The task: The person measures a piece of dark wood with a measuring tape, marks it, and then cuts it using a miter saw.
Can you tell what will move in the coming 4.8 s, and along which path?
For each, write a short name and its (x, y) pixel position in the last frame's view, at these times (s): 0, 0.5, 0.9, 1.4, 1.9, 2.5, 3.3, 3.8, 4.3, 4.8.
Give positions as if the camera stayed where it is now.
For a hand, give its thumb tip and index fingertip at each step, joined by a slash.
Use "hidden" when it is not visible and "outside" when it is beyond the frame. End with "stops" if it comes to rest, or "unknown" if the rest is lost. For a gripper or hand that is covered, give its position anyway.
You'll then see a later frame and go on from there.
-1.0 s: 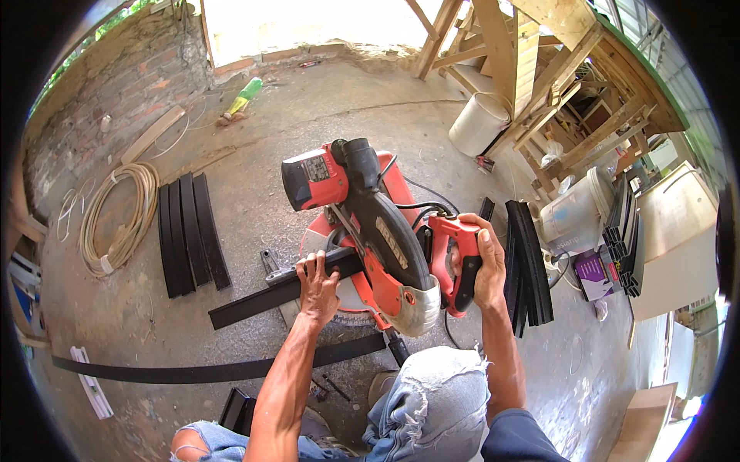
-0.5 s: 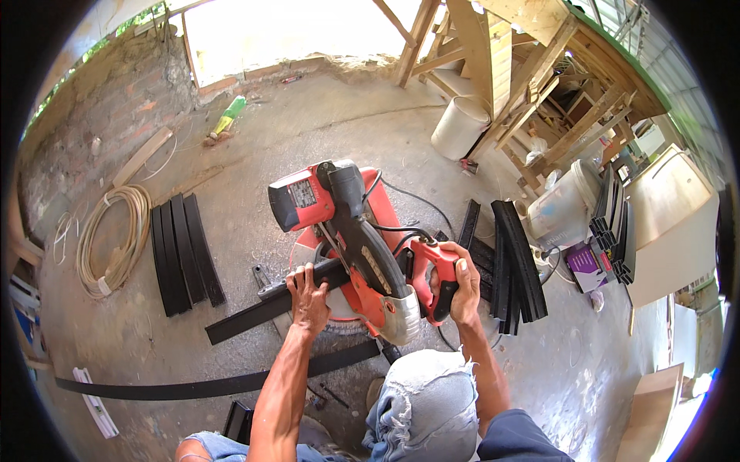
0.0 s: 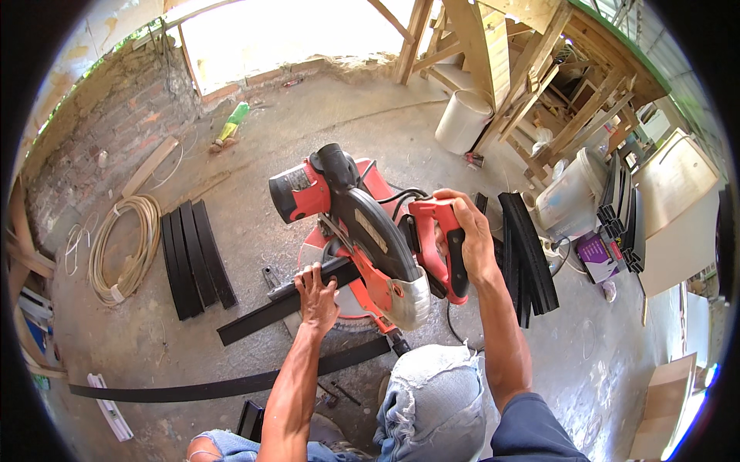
short black profile strip: (286, 304) (282, 306) (289, 299) (266, 305) (141, 323) (199, 322) (154, 334) (161, 332) (172, 332) (154, 343)
red and black miter saw: (372, 234) (372, 241) (362, 188) (350, 175) stops
black and yellow tape measure: hidden hidden (460, 375) (460, 375) (444, 373) (236, 411) (289, 315) (251, 359) (246, 368) (243, 345)
left hand: (336, 296)/(334, 280) (333, 294)/(331, 278) (306, 299)/(291, 283) (210, 312)/(224, 313) (98, 308)/(108, 295) (219, 304)/(227, 291) (99, 310)/(127, 295) (105, 337)/(149, 283) (108, 328)/(148, 282) (70, 380)/(78, 344)
right hand: (463, 201)/(437, 201) (460, 227)/(438, 217) (404, 122)/(391, 127) (446, 270)/(452, 253) (428, 381)/(448, 362) (336, 344)/(313, 226) (344, 283)/(328, 263) (317, 319)/(299, 299) (315, 321)/(296, 299) (296, 333)/(269, 295)

